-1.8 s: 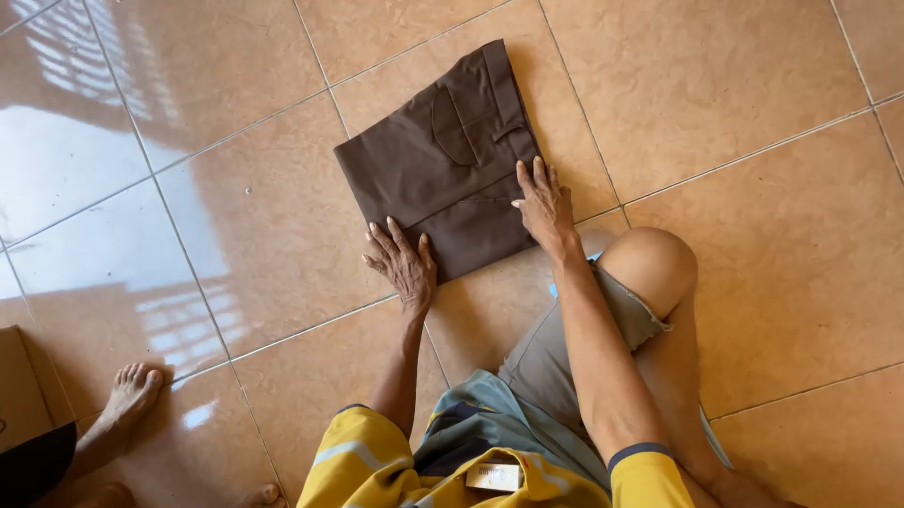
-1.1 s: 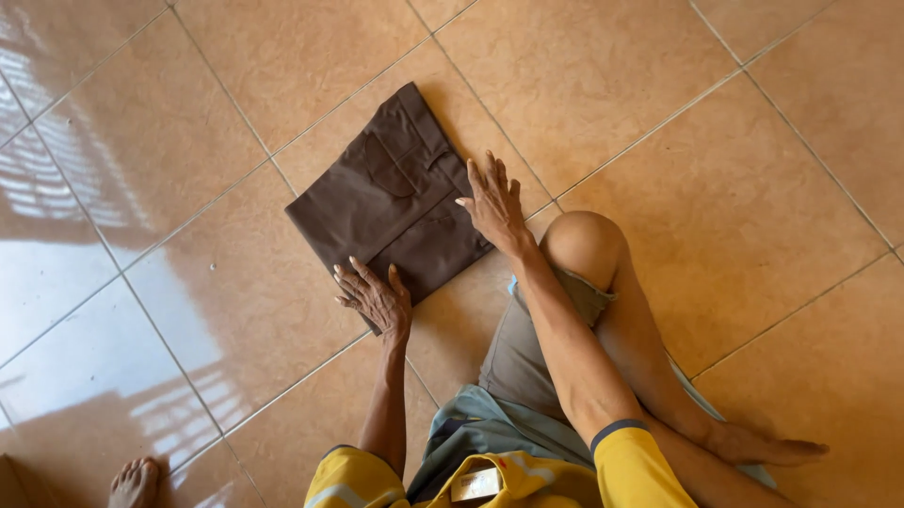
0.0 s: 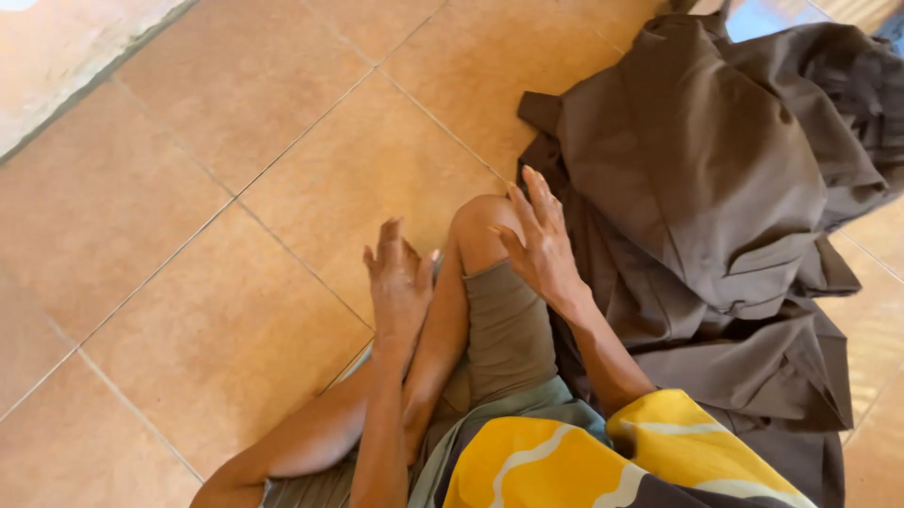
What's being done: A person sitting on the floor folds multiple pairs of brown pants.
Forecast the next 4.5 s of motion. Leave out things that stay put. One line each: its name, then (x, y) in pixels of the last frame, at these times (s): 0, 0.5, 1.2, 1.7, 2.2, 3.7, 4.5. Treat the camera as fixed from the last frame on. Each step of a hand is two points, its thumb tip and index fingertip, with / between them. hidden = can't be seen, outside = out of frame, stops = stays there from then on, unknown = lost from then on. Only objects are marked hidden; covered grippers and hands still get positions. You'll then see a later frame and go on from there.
brown pants: (692, 176) (726, 157) (585, 172) (511, 205) (273, 246) (256, 289) (247, 308)
left hand: (435, 253)/(402, 219) (642, 246)/(618, 185) (445, 195)/(429, 167) (385, 219)/(367, 200) (213, 311)/(177, 311) (265, 365)/(266, 366) (282, 360)/(291, 355)
right hand: (495, 226)/(509, 186) (662, 252)/(724, 222) (544, 230)/(561, 191) (550, 185)/(560, 177) (371, 207)/(385, 184) (368, 286)/(352, 239) (336, 313)/(325, 285)

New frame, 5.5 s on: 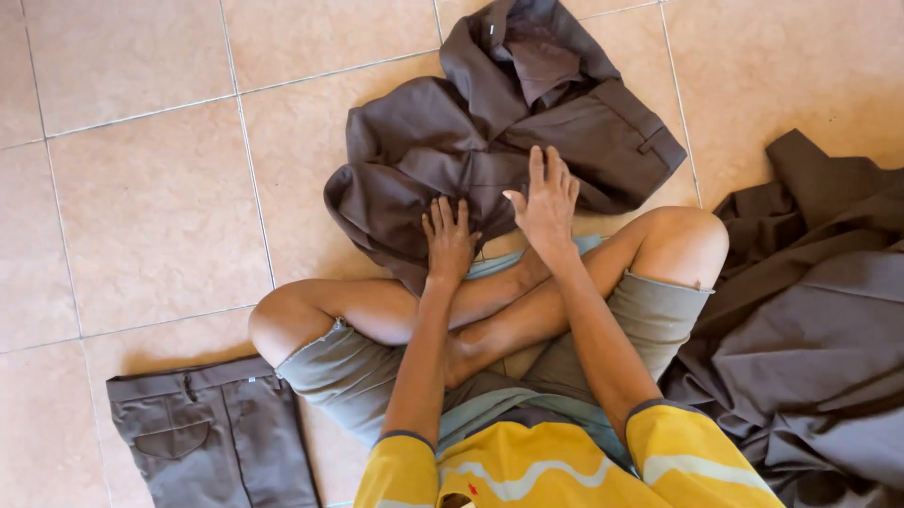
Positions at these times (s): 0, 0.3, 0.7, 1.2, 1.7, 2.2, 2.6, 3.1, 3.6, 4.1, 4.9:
brown pants: (487, 148) (446, 145) (352, 170) (356, 188) (364, 201) (367, 211) (379, 204) (376, 200) (362, 203) (359, 210) (373, 194)
left hand: (479, 236)/(462, 201) (385, 208)/(388, 195) (279, 226)/(254, 207) (430, 206)/(405, 188) (371, 209)/(376, 218) (441, 279)/(433, 283) (448, 260)/(448, 259) (489, 230)/(438, 173) (393, 178)/(395, 177) (296, 216)/(297, 218) (486, 177)/(495, 151)
right hand: (507, 194)/(534, 148) (483, 204)/(500, 177) (463, 229)/(476, 183) (482, 239)/(499, 209) (499, 185)/(508, 207) (467, 185)/(473, 170) (532, 146)/(531, 149) (517, 208)/(520, 189) (513, 184)/(509, 152) (498, 203)/(519, 178) (499, 212)/(504, 215)

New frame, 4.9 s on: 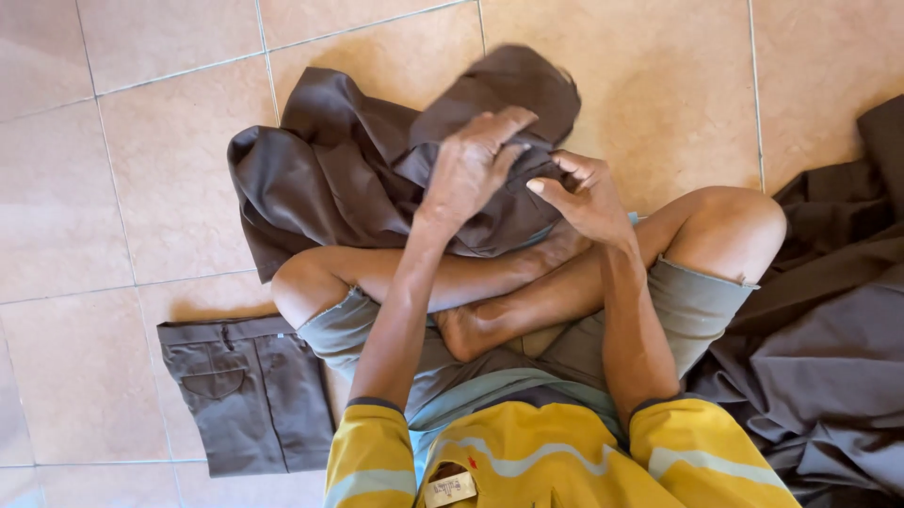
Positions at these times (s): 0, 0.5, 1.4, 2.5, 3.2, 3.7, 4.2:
brown pants: (403, 162) (405, 159) (395, 151) (453, 95) (480, 67) (522, 77) (518, 100)
left hand: (522, 147)/(534, 119) (520, 149)/(536, 137) (562, 168)/(550, 154) (274, 153)/(289, 166) (290, 179)/(299, 169) (277, 191)/(282, 189) (276, 189)/(286, 191)
right hand: (534, 186)/(539, 188) (545, 175)/(544, 154) (412, 205)/(413, 153) (611, 132)/(609, 124) (592, 123)/(596, 109) (684, 102)/(688, 99) (592, 133)/(601, 121)

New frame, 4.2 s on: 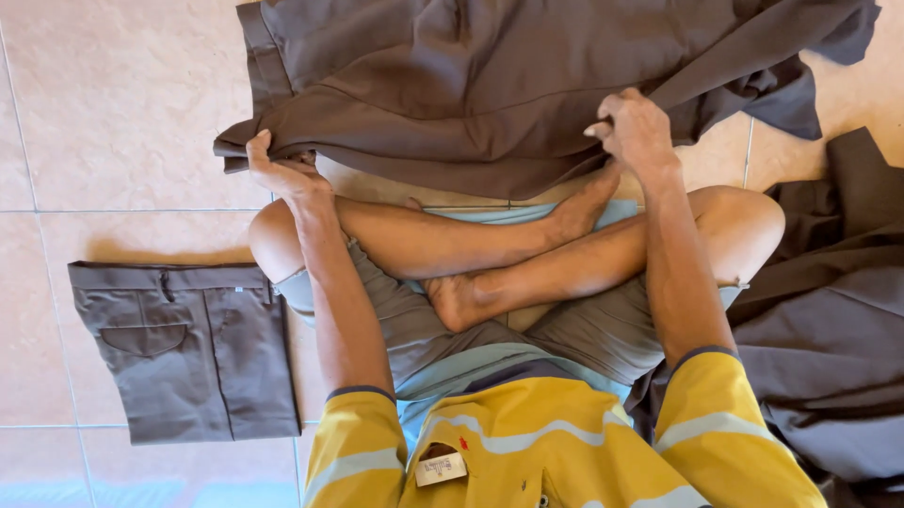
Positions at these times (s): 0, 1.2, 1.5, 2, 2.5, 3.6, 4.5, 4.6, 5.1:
brown pants: (537, 85) (536, 79) (534, 65) outside (547, 50) (456, 76) (442, 82) (442, 84) (446, 73)
left hand: (256, 139)/(268, 143) (249, 138)/(251, 143) (255, 146)/(270, 139) outside (287, 113)/(250, 131) (327, 137)/(332, 123) stops
right hand: (595, 132)/(605, 121) (582, 153)/(583, 145) (659, 106)/(651, 91) (788, 52)/(815, 31) (582, 128)/(574, 117) (623, 105)/(611, 112) (683, 91)/(707, 75) (623, 93)/(631, 99) (543, 131)/(555, 105)

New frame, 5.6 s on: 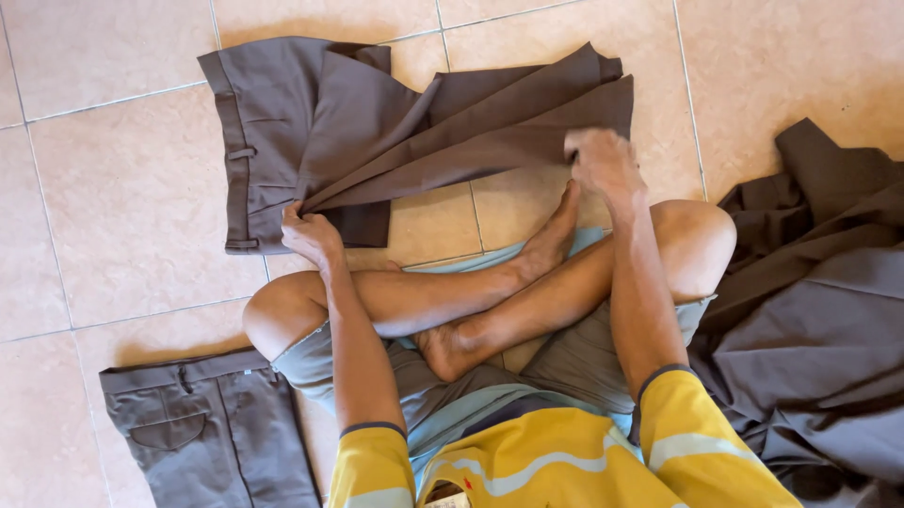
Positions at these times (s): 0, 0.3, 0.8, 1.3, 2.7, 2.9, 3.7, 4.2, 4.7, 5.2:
brown pants: (410, 134) (409, 143) (411, 140) (421, 143) (423, 153) (418, 156) (345, 61) (382, 141) (378, 139) (375, 156)
left hand: (304, 224)/(302, 204) (306, 224)/(307, 205) (308, 222)/(307, 205) (308, 222)/(312, 208) (325, 227)/(326, 219) (325, 226)/(326, 218) (106, 142)/(79, 115) (280, 229)/(282, 213) (397, 237)/(395, 217) (393, 236)/(395, 229)
right hand: (587, 169)/(570, 156) (564, 137)/(576, 152) (572, 93)/(594, 92) (629, 96)/(647, 75) (627, 164)/(624, 157) (624, 181)/(617, 173) unknown

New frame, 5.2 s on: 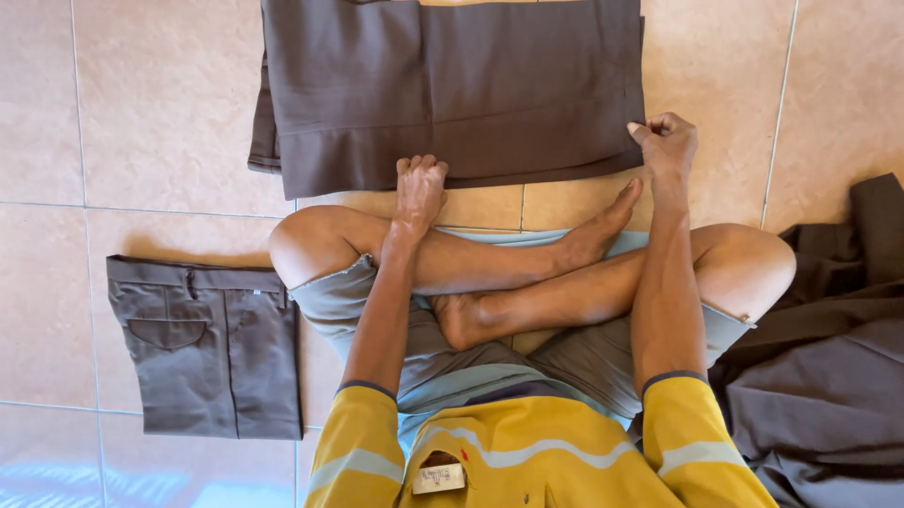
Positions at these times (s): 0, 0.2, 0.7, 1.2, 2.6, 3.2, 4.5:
brown pants: (438, 96) (441, 96) (445, 97) (443, 92) (450, 107) (493, 102) (437, 93)
right hand: (636, 127)/(645, 125) (643, 149)/(652, 146) (634, 150)/(644, 154) (661, 121)/(663, 120) (623, 113)/(632, 121) (671, 132)/(708, 121) (629, 117)/(640, 114)

